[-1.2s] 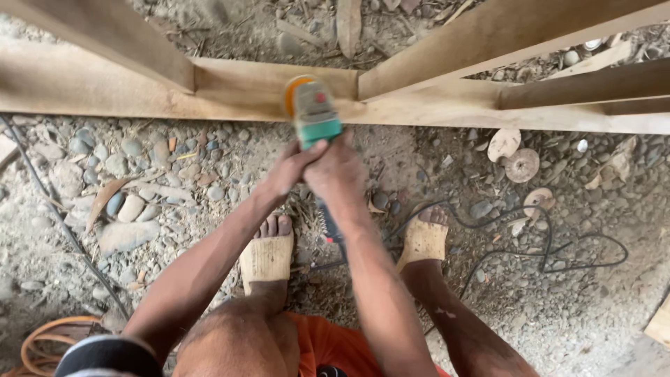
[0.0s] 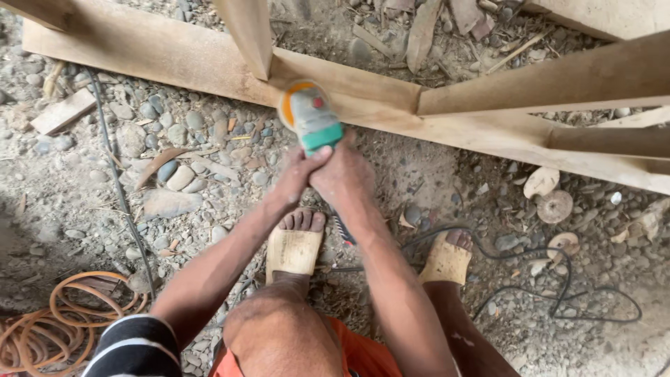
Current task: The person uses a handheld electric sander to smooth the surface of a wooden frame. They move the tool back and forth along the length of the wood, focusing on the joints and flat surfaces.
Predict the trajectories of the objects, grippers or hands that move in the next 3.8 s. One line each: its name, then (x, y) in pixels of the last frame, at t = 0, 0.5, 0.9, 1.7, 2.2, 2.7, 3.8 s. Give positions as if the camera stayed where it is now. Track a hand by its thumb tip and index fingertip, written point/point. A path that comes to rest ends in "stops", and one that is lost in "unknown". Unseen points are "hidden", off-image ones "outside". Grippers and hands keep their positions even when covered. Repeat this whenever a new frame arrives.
green electric sander with orange disc: (319, 134) (321, 147) (330, 152) (354, 152) (311, 131) (349, 147) (390, 162)
left hand: (329, 151)/(337, 145) (327, 164)/(333, 152) (338, 169)/(345, 162) (361, 168)/(364, 162) (319, 149)/(327, 140) (354, 161)/(360, 150) (392, 178)/(399, 164)
right hand: (312, 159)/(341, 140) (304, 169)/(342, 151) (322, 177)/(355, 155) (340, 172)/(374, 152) (298, 155)/(328, 140) (337, 164)/(355, 160) (370, 184)/(406, 173)

